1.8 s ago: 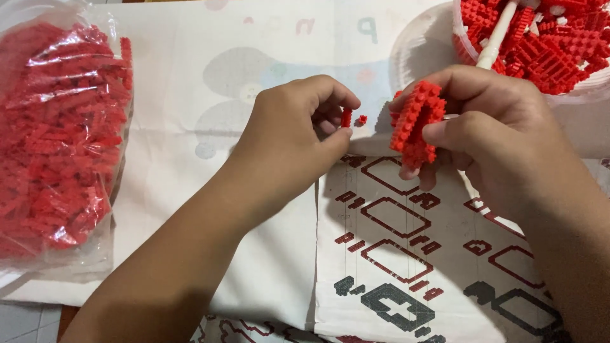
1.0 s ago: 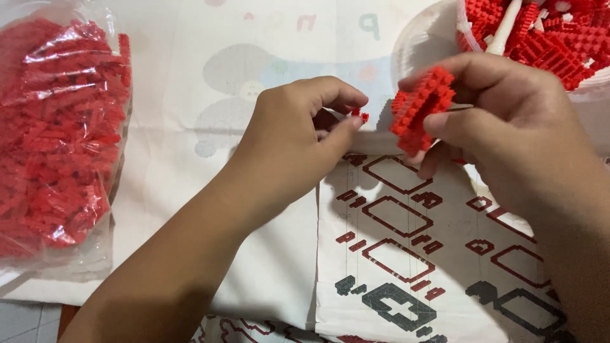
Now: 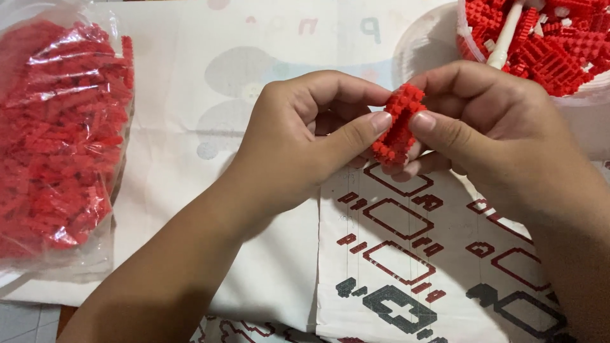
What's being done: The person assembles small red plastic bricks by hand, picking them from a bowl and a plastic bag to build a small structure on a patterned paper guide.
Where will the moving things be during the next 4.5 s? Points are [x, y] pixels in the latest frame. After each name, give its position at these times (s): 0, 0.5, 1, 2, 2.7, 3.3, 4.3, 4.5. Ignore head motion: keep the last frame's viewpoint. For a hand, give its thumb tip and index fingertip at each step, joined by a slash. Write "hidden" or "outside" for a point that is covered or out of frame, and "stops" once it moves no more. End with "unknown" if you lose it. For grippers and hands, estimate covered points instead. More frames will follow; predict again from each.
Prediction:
hollow red brick assembly: [398, 125] [401, 117] [401, 117] [390, 125] [355, 94] [339, 85] [359, 108] [360, 110]
left hand: [389, 120]/[393, 103] [397, 150]/[402, 94] [394, 153]/[401, 95] [380, 148]/[392, 106] [348, 109]/[366, 71] [323, 109]/[354, 36] [366, 112]/[372, 81] [368, 114]/[372, 84]
right hand: [415, 122]/[403, 101] [420, 112]/[408, 95] [421, 113]/[411, 95] [411, 128]/[405, 106] [458, 134]/[459, 137] [439, 140]/[432, 126] [552, 65]/[542, 51] [531, 70]/[527, 54]

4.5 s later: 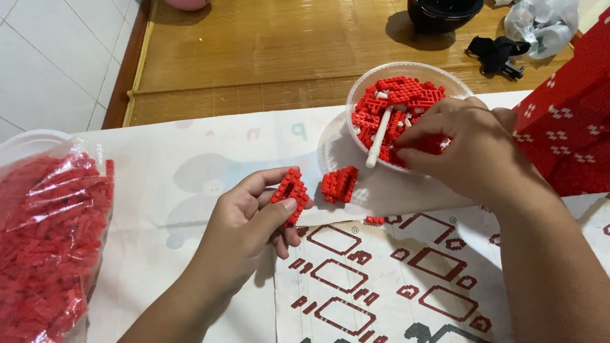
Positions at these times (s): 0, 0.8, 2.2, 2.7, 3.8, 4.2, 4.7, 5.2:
hollow red brick assembly: [290, 196] [290, 196] [266, 187] [268, 187] [269, 190] [271, 191] [261, 206] [260, 205]
small red brick: hidden hidden hidden hidden hidden hidden [369, 162] [315, 210]
tiny white brick: hidden hidden hidden hidden hidden hidden [360, 166] [306, 212]
left hand: [293, 200]/[298, 175] [292, 201]/[299, 175] [276, 189]/[281, 166] [278, 188]/[284, 166] [291, 196]/[287, 173] [292, 196]/[289, 174] [306, 219]/[283, 191] [303, 215]/[283, 197]
right hand: [400, 155]/[397, 144] [419, 124]/[419, 116] [440, 128]/[429, 119] [423, 131]/[406, 108] [396, 144]/[395, 140] [393, 143]/[397, 135] [378, 162]/[379, 157] [318, 221]/[318, 207]

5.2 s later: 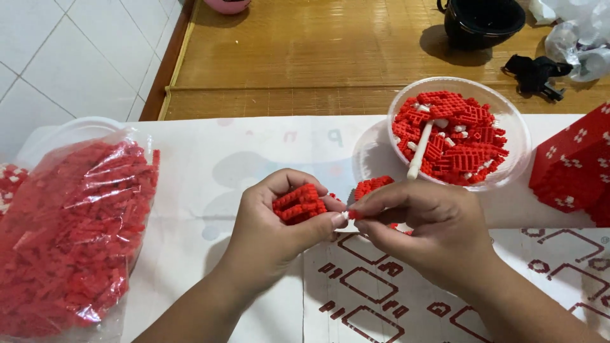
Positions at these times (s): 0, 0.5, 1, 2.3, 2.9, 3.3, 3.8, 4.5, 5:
hollow red brick assembly: [299, 205] [302, 211] [302, 208] [304, 210] [303, 198] [313, 206] [314, 204] [328, 202] [335, 216]
small red brick: [354, 214] [353, 217] [348, 213] [348, 227] [350, 258] hidden hidden [386, 194] [369, 213]
left hand: [342, 219]/[322, 200] [343, 220]/[327, 204] [343, 217]/[327, 203] [341, 229]/[327, 206] [335, 215]/[323, 199] [345, 220]/[331, 205] [341, 214]/[332, 197] [326, 199]/[344, 190] [327, 201]/[356, 202]
right hand: [356, 226]/[358, 212] [351, 225]/[344, 218] [350, 219]/[348, 221] [349, 233]/[370, 249] [353, 260]/[362, 270] [359, 215]/[360, 233] [382, 196]/[383, 228] [382, 197]/[384, 183] [364, 221]/[367, 199]

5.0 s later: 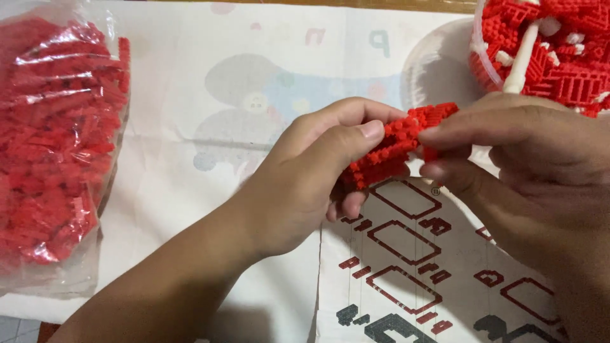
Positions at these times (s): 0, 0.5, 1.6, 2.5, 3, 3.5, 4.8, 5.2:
hollow red brick assembly: [383, 152] [394, 157] [394, 155] [391, 156] [373, 146] [354, 134] [358, 118] [364, 126]
long thin red brick: hidden hidden hidden hidden [477, 185] [477, 185] [417, 248] [424, 155]
small red brick: [430, 152] [427, 166] hidden hidden hidden hidden hidden hidden
left hand: [378, 128]/[414, 134] [396, 163]/[430, 148] [401, 166]/[429, 152] [398, 166]/[429, 153] [394, 154]/[412, 133] [376, 139]/[393, 126] [367, 114]/[381, 103] [416, 179]/[397, 98]
right hand: [419, 164]/[434, 131] [419, 178]/[424, 142] [423, 179]/[425, 144] [406, 167]/[417, 145] [412, 177]/[418, 110] [409, 176]/[406, 138] [412, 261]/[422, 252] [438, 171]/[436, 145]

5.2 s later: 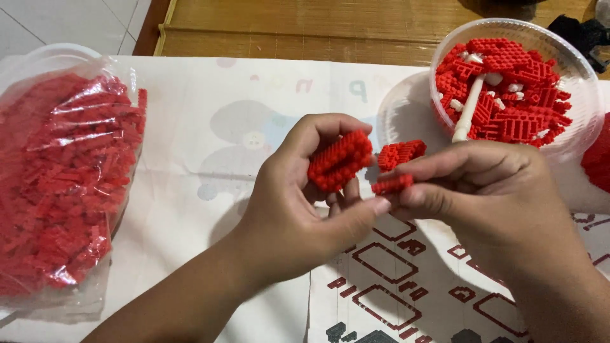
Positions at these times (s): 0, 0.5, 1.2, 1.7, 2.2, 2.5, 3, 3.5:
hollow red brick assembly: [340, 162] [335, 173] [358, 169] [364, 177] [367, 175] stops
long thin red brick: [392, 184] [388, 181] [391, 176] [379, 180] hidden hidden hidden hidden
left hand: [381, 203]/[365, 140] [381, 193]/[361, 149] [357, 216]/[380, 149] [362, 223]/[390, 163] [380, 194]/[392, 163] [380, 192]/[394, 161] [373, 184]/[392, 164] [372, 187]/[392, 160]
right hand: [406, 197]/[403, 175] [399, 188]/[391, 173] [406, 175]/[398, 159] [383, 190]/[386, 156] [386, 186]/[395, 166] [391, 181]/[402, 171] [386, 179]/[400, 174] [388, 184]/[407, 157]

